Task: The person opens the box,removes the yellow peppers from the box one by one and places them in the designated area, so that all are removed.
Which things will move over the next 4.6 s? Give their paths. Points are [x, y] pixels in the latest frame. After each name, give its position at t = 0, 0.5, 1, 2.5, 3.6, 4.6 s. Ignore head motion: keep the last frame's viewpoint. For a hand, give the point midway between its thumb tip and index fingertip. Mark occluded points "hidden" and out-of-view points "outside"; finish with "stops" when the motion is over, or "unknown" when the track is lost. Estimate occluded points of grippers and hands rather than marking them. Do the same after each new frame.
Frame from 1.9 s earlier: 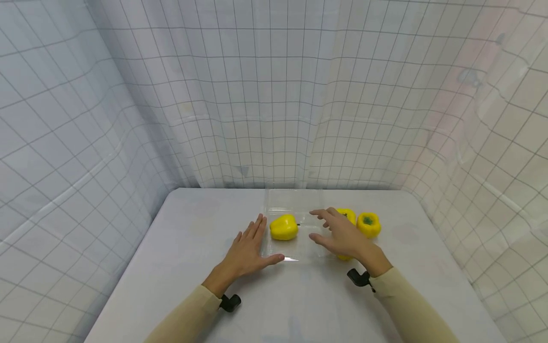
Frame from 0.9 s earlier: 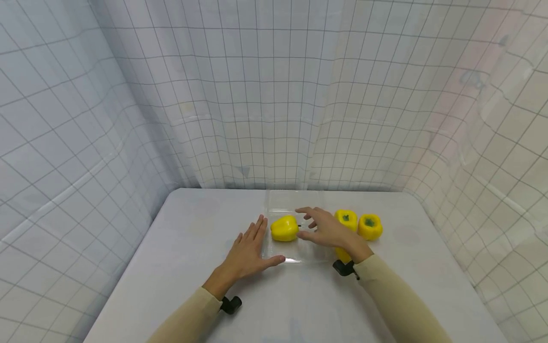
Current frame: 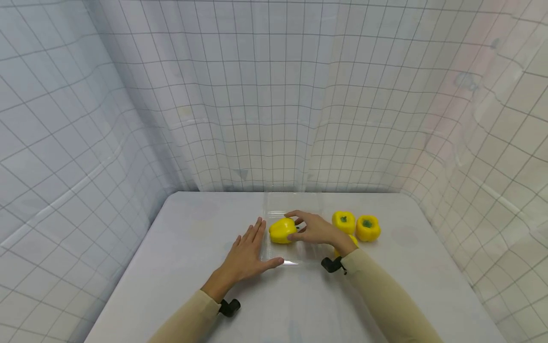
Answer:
yellow bell pepper: [283, 232] [283, 235] [282, 236] [284, 236] [289, 233] [301, 233]
right hand: [278, 227] [277, 232] [276, 233] [278, 234] [284, 232] [294, 231]

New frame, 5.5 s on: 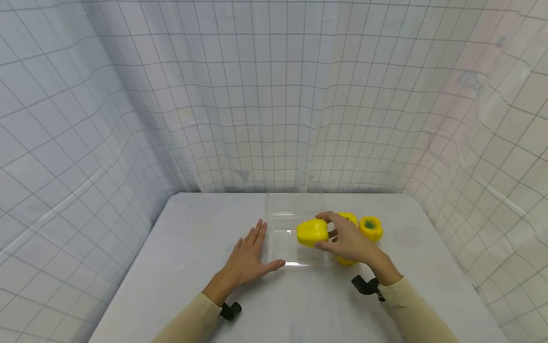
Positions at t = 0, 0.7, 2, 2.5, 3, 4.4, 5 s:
yellow bell pepper: [313, 232] [321, 230] [336, 227] [342, 226] [351, 226] [377, 227] [379, 232]
right hand: [306, 231] [315, 228] [330, 225] [335, 226] [344, 224] [368, 225] [369, 231]

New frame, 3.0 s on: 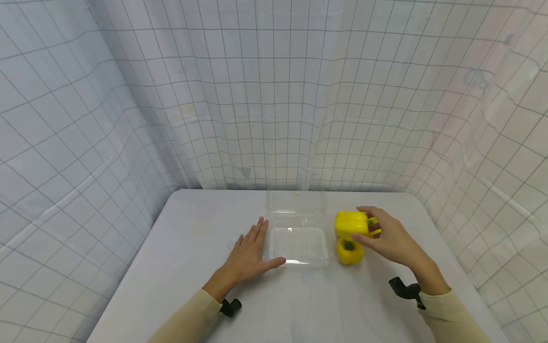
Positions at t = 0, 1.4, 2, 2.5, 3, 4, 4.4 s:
yellow bell pepper: [352, 225] [378, 226] [380, 231] [380, 238] [380, 244] [378, 248] [378, 248]
right hand: [345, 222] [370, 224] [370, 230] [369, 237] [367, 243] [364, 247] [364, 247]

